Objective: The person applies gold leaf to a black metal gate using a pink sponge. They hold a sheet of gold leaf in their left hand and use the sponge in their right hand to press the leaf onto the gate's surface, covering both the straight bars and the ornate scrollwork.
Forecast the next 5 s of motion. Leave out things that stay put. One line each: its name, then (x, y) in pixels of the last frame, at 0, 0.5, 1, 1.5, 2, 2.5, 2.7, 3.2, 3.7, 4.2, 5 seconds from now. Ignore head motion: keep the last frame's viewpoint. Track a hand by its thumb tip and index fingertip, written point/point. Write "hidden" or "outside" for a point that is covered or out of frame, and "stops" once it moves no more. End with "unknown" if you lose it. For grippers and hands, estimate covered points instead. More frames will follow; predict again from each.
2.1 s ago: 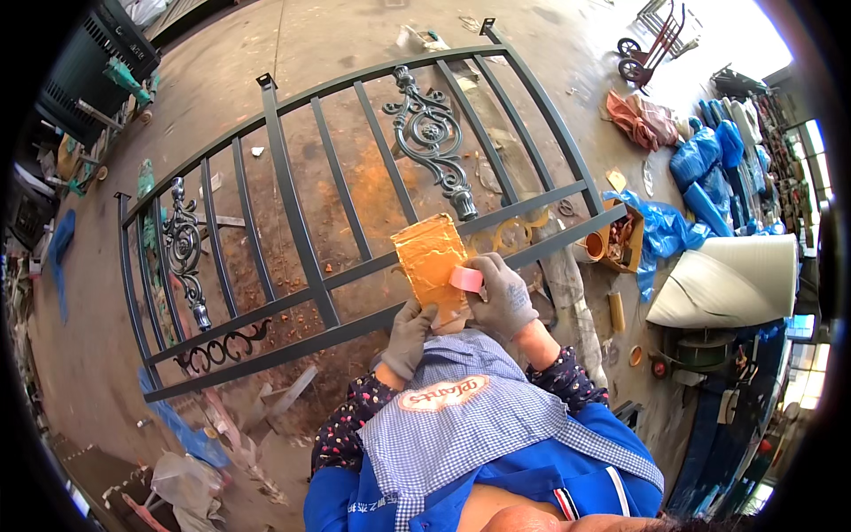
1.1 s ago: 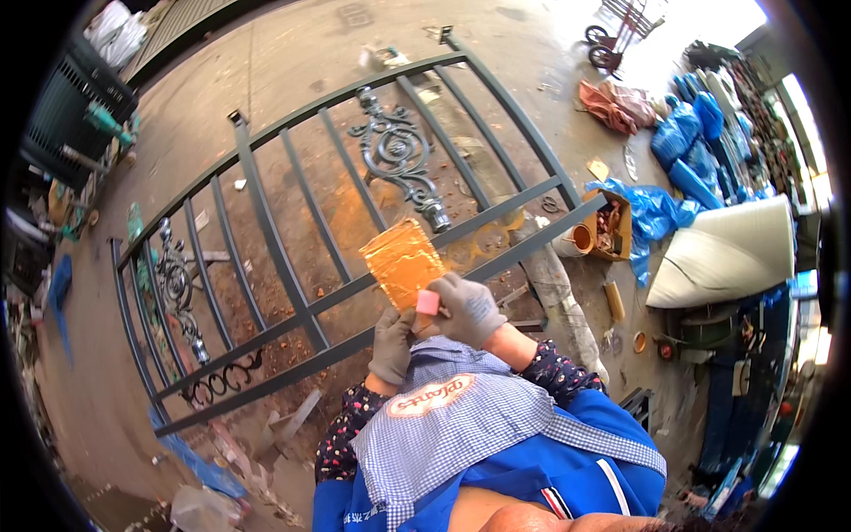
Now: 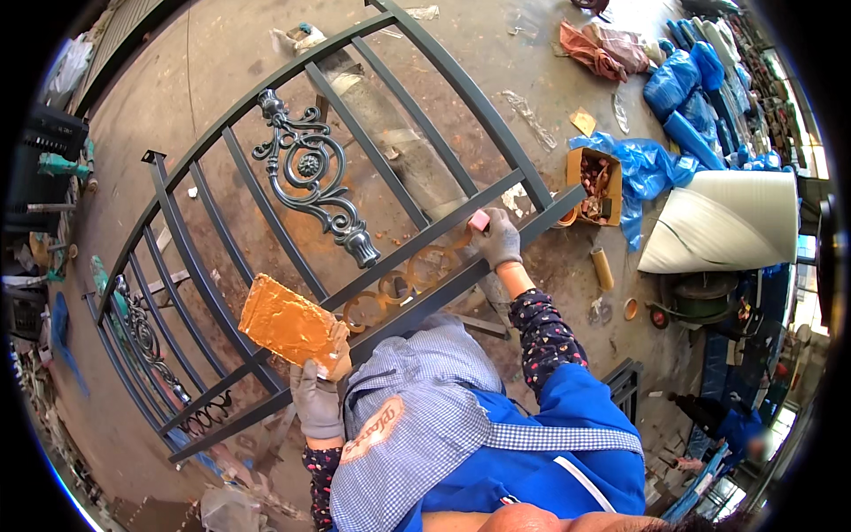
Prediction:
pink sponge: (479, 221) (487, 214) (462, 246) (472, 229) (473, 231) (457, 244) (469, 242) (465, 263) (459, 274) (456, 271) (444, 245)
right hand: (474, 226)/(484, 212) (478, 222)/(492, 211) (459, 254)/(467, 238) (465, 235)/(476, 224) (469, 240)/(478, 225) (460, 250)/(462, 232) (470, 252)/(470, 234) (473, 257)/(461, 253) (458, 269)/(446, 270) (456, 266)/(443, 270) (449, 250)/(444, 236)

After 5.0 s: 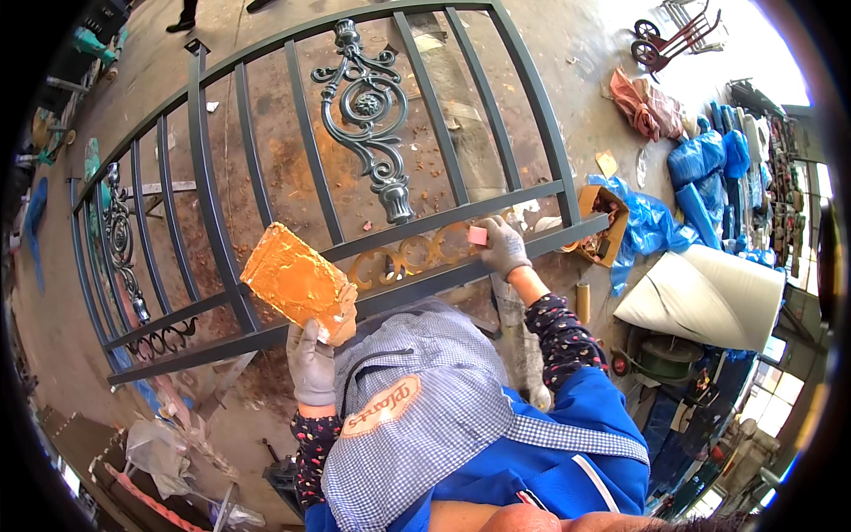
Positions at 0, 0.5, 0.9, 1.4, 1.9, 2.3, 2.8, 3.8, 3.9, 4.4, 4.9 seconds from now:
gold-coated palette board: (299, 283) (303, 279) (299, 277) (295, 275) (292, 271) (291, 270) (285, 271) (295, 289) (295, 289) (293, 292) (287, 293)
pink sponge: (477, 235) (472, 234) (475, 253) (478, 232) (463, 235) (454, 234) (455, 234) (459, 256) (462, 259) (481, 251) (455, 242)
left hand: (307, 324)/(311, 305) (310, 321)/(313, 302) (306, 319)/(309, 300) (301, 316)/(304, 296) (297, 312)/(300, 294) (295, 311)/(299, 293) (291, 312)/(295, 291) (306, 328)/(309, 310) (307, 330)/(311, 311) (307, 331)/(309, 313) (301, 330)/(301, 311)
right hand: (480, 242)/(481, 227) (473, 240)/(477, 228) (484, 255)/(476, 245) (471, 238)/(485, 228) (454, 239)/(470, 231) (446, 239)/(460, 231) (448, 242)/(462, 235) (466, 252)/(452, 249) (467, 254)/(453, 253) (482, 246)/(469, 245) (459, 245)/(449, 233)

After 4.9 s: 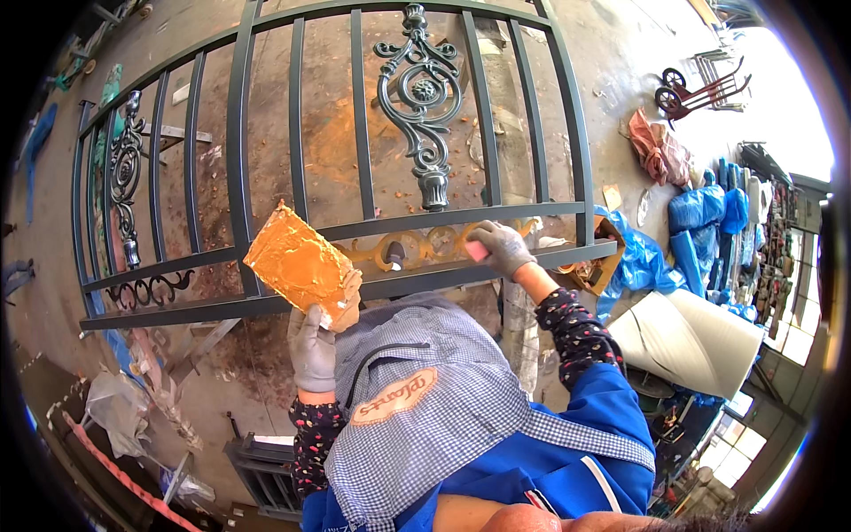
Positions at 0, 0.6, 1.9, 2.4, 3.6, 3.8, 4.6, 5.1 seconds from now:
gold-coated palette board: (303, 266) (302, 261) (343, 245) (337, 241) (304, 257) (304, 261) (304, 271) (303, 275)
pink sponge: (476, 249) (438, 266) (374, 265) (358, 289) (456, 258) (441, 275) (460, 261) (464, 262)
left hand: (311, 309)/(313, 288) (311, 303)/(313, 283) (341, 289)/(355, 272) (325, 284)/(339, 271) (294, 297)/(302, 281) (294, 302)/(303, 284) (296, 311)/(304, 292) (298, 316)/(304, 296)
right hand: (479, 253)/(472, 239) (445, 263)/(432, 255) (377, 281)/(380, 249) (361, 302)/(368, 277) (447, 264)/(463, 258) (446, 282)/(451, 270) (451, 267)/(469, 261) (453, 267)/(471, 263)

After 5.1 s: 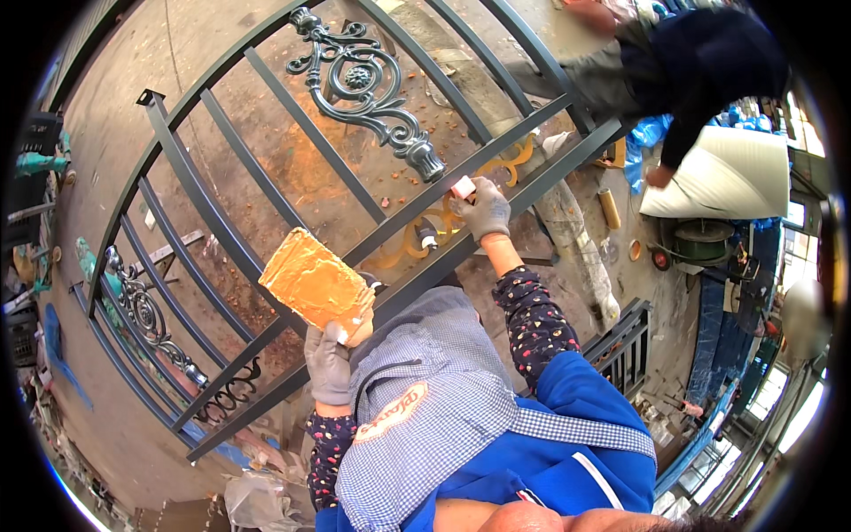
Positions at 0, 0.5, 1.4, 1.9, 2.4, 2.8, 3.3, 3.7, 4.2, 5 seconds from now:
gold-coated palette board: (316, 286) (314, 288) (317, 298) (315, 313) (313, 316) (313, 312) (311, 310) (312, 307) (311, 308) (297, 284)
pink sponge: (463, 188) (468, 224) (474, 203) (434, 200) (407, 225) (441, 211) (439, 210) (431, 212) (434, 205) (432, 201)
left hand: (330, 325)/(330, 303) (330, 326)/(328, 305) (342, 329)/(339, 312) (344, 338)/(339, 322) (342, 335)/(338, 321) (342, 331)/(340, 317) (342, 329)/(339, 316) (341, 328)/(339, 314) (340, 328)/(337, 313) (321, 319)/(318, 301)
right hand: (456, 199)/(470, 185) (475, 221)/(457, 213) (475, 199)/(460, 200) (446, 200)/(430, 195) (415, 221)/(397, 222) (439, 203)/(426, 214) (432, 203)/(419, 216) (428, 208)/(418, 218) (433, 198)/(420, 208) (431, 214)/(437, 193)

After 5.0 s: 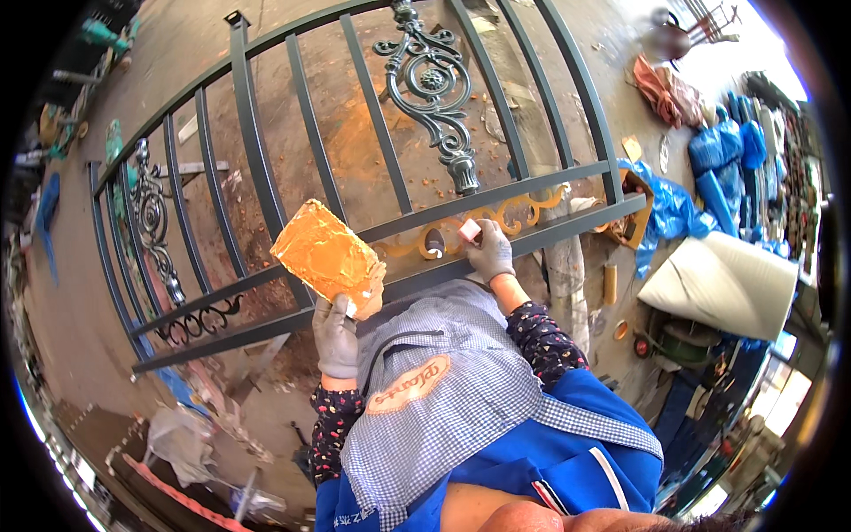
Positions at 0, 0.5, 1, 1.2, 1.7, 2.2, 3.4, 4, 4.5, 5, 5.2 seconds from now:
gold-coated palette board: (328, 258) (320, 259) (323, 260) (324, 259) (329, 261) (351, 259) (332, 305) (424, 258) (482, 236) stops
pink sponge: (469, 230) (486, 229) (444, 246) (462, 239) (471, 230) (406, 277) (399, 297) (463, 290) (520, 271) (519, 260) (520, 261)
left hand: (339, 298)/(341, 280) (322, 297)/(326, 279) (322, 297)/(326, 279) (323, 298)/(327, 280) (332, 299)/(337, 283) (347, 299)/(360, 282) (325, 337)/(334, 323) (388, 292)/(399, 274) (397, 265)/(380, 220) (401, 261)/(387, 232) (400, 259)/(388, 233)
right hand: (465, 241)/(477, 225) (473, 234)/(491, 230) (447, 255)/(455, 243) (460, 247)/(471, 238) (464, 236)/(481, 237) (400, 289)/(412, 267) (404, 309)/(390, 295) (457, 314)/(451, 293) (515, 286)/(509, 259) (517, 273)/(505, 254) (519, 274)/(505, 257)

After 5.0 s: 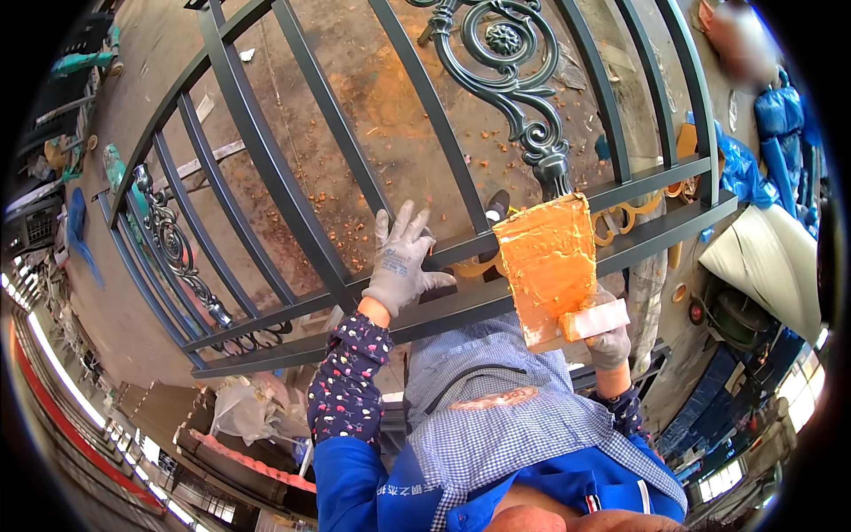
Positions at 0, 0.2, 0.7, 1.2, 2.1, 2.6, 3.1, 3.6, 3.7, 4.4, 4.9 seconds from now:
gold-coated palette board: (548, 269) (549, 269) (546, 268) (546, 267) (517, 291) (521, 310) (552, 288) (563, 272) (559, 271) stops
pink sponge: (594, 319) (595, 320) (592, 320) (594, 318) (574, 335) (582, 356) (606, 341) (610, 324) (609, 322) stops
left hand: (449, 284)/(430, 246) (447, 280)/(431, 248) (445, 280)/(429, 251) (439, 281)/(425, 256) (423, 294)/(459, 273) (447, 294)/(460, 293) (427, 256)/(422, 232) (439, 238)/(423, 198) (443, 241)/(425, 201) (437, 251)/(423, 213) (416, 256)/(408, 217)
right hand: (589, 345)/(577, 300) (591, 346)/(577, 305) (588, 345)/(576, 308) (589, 349)/(579, 294) (571, 369)/(558, 298) (580, 390)/(565, 324) (601, 374)/(591, 317) (606, 349)/(597, 303) (605, 348)/(593, 303) (606, 347)/(590, 297) (608, 345)/(590, 293)

